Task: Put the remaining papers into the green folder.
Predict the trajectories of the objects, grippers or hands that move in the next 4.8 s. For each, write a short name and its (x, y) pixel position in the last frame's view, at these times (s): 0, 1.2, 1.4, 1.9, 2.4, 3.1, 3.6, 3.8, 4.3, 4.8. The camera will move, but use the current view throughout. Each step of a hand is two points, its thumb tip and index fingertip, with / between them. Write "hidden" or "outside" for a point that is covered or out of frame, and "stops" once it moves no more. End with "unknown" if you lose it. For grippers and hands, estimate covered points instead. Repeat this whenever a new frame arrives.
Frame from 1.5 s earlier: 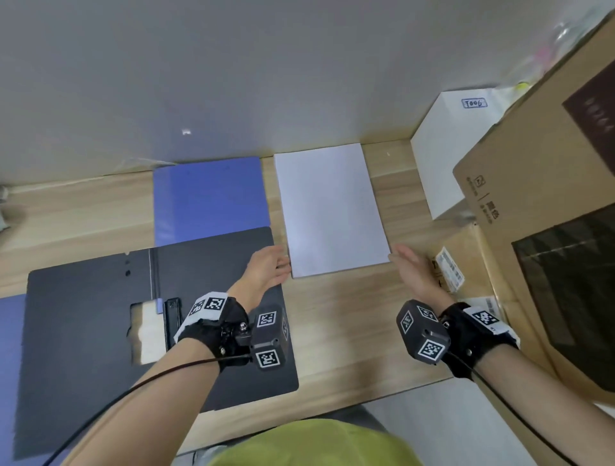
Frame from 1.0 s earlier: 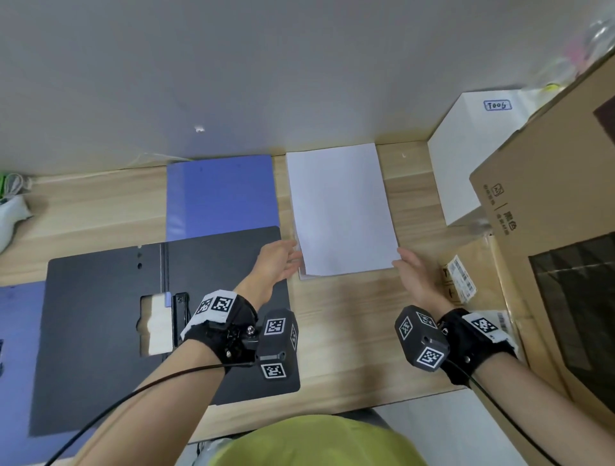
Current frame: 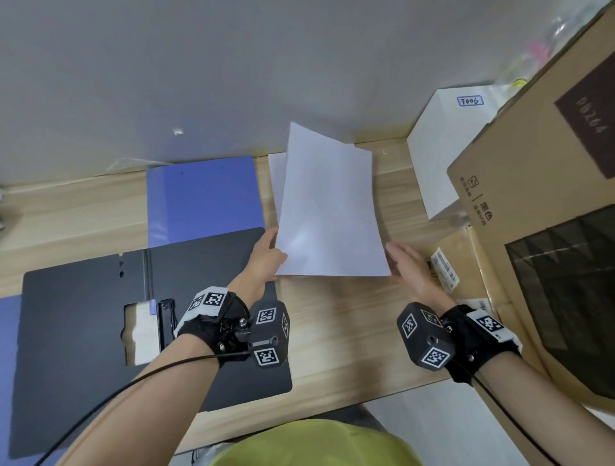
stack of white papers: (331, 207) (145, 259) (150, 260) (203, 342) (228, 333) (218, 324) (213, 329) (204, 329) (195, 327) (197, 325)
left hand: (282, 258)/(290, 230) (77, 286)/(97, 265) (83, 276)/(98, 258) (165, 327)/(170, 321) (179, 322)/(159, 305) (167, 323)/(164, 296) (165, 323)/(164, 296) (166, 323)/(164, 296) (168, 323)/(159, 301) (170, 321)/(157, 299)
right hand: (385, 244)/(381, 244) (209, 277)/(201, 264) (222, 264)/(208, 255) (249, 328)/(239, 307) (280, 320)/(268, 304) (276, 308)/(255, 293) (270, 311)/(255, 293) (266, 310)/(249, 293) (256, 303)/(240, 288) (255, 302)/(251, 280)

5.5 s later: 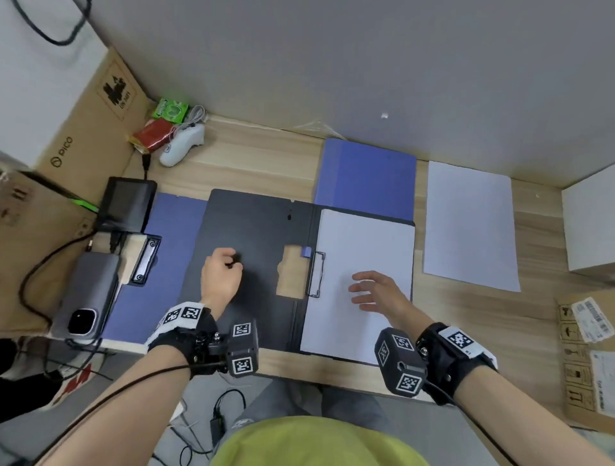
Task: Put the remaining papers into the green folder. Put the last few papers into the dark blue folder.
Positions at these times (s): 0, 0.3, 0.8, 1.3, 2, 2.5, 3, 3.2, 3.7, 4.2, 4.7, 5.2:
green clip folder with black inside: (303, 274) (303, 274) (273, 263) (318, 257) (352, 270) (368, 227) (377, 202) (382, 201) (388, 204) (385, 179) stops
dark blue clip folder with black inside: (165, 269) (165, 269) (165, 269) (165, 269) (165, 269) (165, 269) (165, 269) (165, 269) (165, 269) (165, 269) (234, 280) (230, 293)
left hand: (235, 265)/(235, 253) (194, 287)/(179, 271) (172, 263)/(180, 245) (302, 214)/(322, 220) (300, 276)/(299, 271) (315, 236)/(317, 231) (320, 233)/(314, 215) (317, 247)/(312, 216) (321, 243)/(307, 217) (234, 259)/(232, 241) (218, 284)/(222, 266) (185, 290)/(184, 290)
right hand: (365, 286)/(353, 281) (327, 289)/(326, 282) (307, 265)/(303, 268) (318, 217)/(300, 228) (404, 317)/(400, 315) (408, 292)/(404, 288) (408, 266)/(406, 258) (409, 267)/(405, 257) (428, 286)/(420, 278) (362, 302)/(351, 297) (292, 299)/(289, 292) (286, 297)/(278, 303)

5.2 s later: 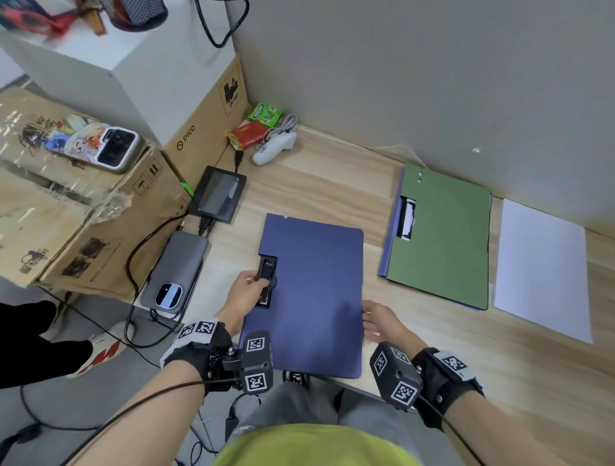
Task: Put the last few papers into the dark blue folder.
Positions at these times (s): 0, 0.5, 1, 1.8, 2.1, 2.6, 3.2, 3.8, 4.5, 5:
dark blue clip folder with black inside: (311, 293) (314, 271) (459, 236) (420, 280) (401, 290) (384, 287) (378, 287) stops
left hand: (267, 282)/(267, 282) (261, 243)/(270, 255) (506, 241)/(435, 192) (317, 227)/(330, 235) (314, 246)/(300, 226) (330, 289)/(312, 267) (353, 263)/(360, 259) (504, 276)/(503, 272) (518, 282)/(526, 283) (531, 279)/(522, 276)
right hand: (362, 306)/(355, 310) (372, 272)/(354, 277) (525, 224)/(472, 217) (533, 297)/(514, 277) (505, 321)/(493, 304) (475, 325)/(476, 310) (483, 325)/(477, 313) (587, 347)/(577, 331) (591, 338)/(579, 321) (589, 339)/(573, 322)

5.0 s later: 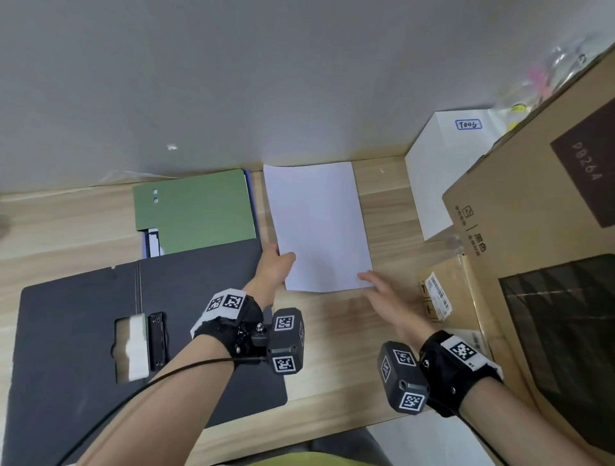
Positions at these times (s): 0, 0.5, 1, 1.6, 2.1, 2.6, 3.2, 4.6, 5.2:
stack of white papers: (317, 227) (304, 274) (235, 213) (144, 291) (179, 322) (211, 345) (185, 346) (121, 376) (121, 376)
left hand: (291, 258)/(291, 253) (257, 301)/(269, 289) (165, 283)/(172, 245) (88, 303)/(102, 283) (146, 318)/(155, 314) (170, 337)/(147, 324) (155, 339)/(150, 314) (116, 336)/(121, 320) (12, 433)/(7, 415)
right hand: (363, 288)/(355, 272) (350, 309)/(342, 312) (292, 282)/(290, 254) (212, 289)/(201, 279) (248, 293)/(244, 296) (274, 317)/(260, 313) (260, 312)/(243, 310) (266, 307)/(264, 293) (174, 348)/(176, 336)

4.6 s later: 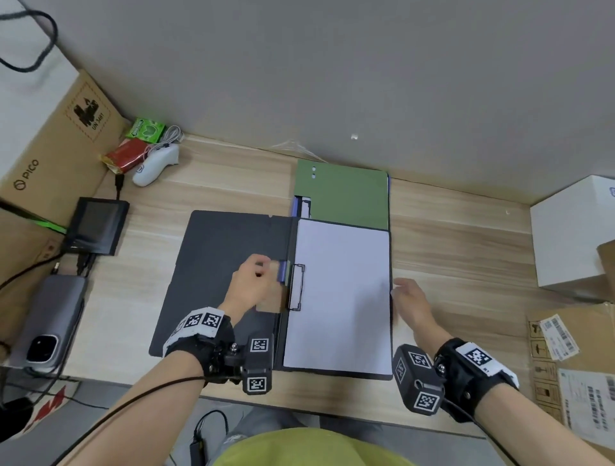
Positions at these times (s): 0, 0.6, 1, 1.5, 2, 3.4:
dark blue clip folder with black inside: (283, 291) (283, 287) (256, 274) (306, 268) (338, 277) (349, 225)
left hand: (267, 271)/(270, 261) (170, 319)/(161, 304) (161, 273)/(172, 259) (299, 234)/(318, 225) (267, 280)/(273, 275) (295, 270)/(300, 242)
right hand: (395, 292)/(390, 280) (304, 299)/(304, 291) (281, 269)/(278, 259) (324, 233)/(311, 232) (394, 343)/(387, 340) (383, 270)/(382, 259)

